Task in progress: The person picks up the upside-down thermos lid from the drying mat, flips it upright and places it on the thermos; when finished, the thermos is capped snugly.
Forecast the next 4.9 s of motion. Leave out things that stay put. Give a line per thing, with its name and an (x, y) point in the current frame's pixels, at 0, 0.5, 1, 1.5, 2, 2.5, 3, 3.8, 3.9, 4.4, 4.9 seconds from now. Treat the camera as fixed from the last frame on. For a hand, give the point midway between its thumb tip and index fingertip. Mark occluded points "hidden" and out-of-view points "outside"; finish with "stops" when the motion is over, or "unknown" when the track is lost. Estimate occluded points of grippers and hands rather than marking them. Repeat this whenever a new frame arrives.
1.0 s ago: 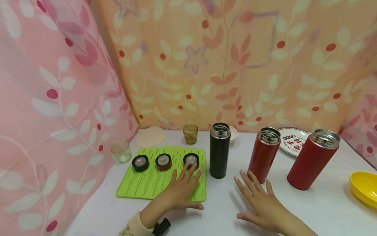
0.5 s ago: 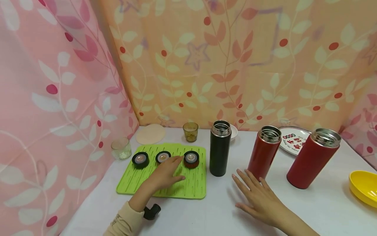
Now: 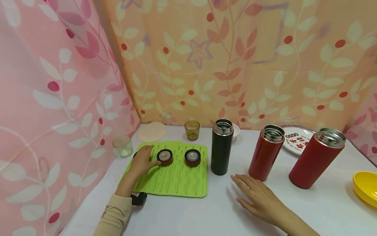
black thermos lid: (135, 156) (144, 156) (152, 149) (186, 150) (208, 159) (221, 164) (222, 158) (228, 160) (229, 158) (227, 157) (218, 143)
left hand: (155, 155) (142, 156) (152, 150) (188, 152) (212, 162) (222, 166) (217, 157) (220, 165) (220, 161) (221, 158) (213, 145)
right hand: (233, 191) (234, 191) (233, 190) (227, 183) (224, 164) (228, 159) (230, 159) (232, 156) (232, 156) (230, 160) (235, 149)

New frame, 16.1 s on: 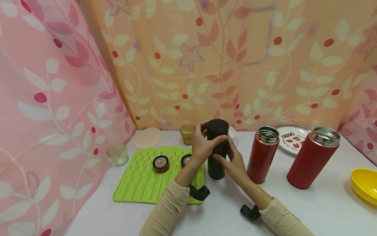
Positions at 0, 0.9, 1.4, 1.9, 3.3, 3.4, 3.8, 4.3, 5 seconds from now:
left hand: (217, 128) (215, 125) (218, 128) (217, 128) (215, 127) (214, 127) (212, 128) (192, 134) (157, 156)

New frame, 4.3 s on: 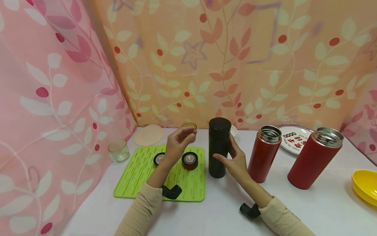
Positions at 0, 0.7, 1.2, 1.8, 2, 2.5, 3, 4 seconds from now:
red thermos lid with steel top: (160, 159) (160, 159) (161, 161) (162, 157) (167, 154) (193, 155) (220, 159) (223, 155)
left hand: (193, 132) (158, 154) (159, 160) (160, 157) (164, 154) (190, 154) (217, 159) (213, 153)
right hand: (222, 143) (222, 143) (221, 143) (222, 143) (225, 143) (236, 149) (229, 154) (231, 152)

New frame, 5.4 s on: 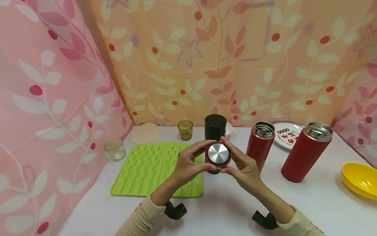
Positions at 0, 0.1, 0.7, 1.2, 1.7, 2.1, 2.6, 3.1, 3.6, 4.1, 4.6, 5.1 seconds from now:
red thermos lid with steel top: (218, 155) (218, 153) (212, 147) (237, 138) (261, 124) (264, 124) stops
left hand: (214, 154) (213, 154) (208, 147) (232, 138) (258, 121) (261, 119) (262, 122) stops
right hand: (223, 156) (224, 154) (272, 139) (265, 143) stops

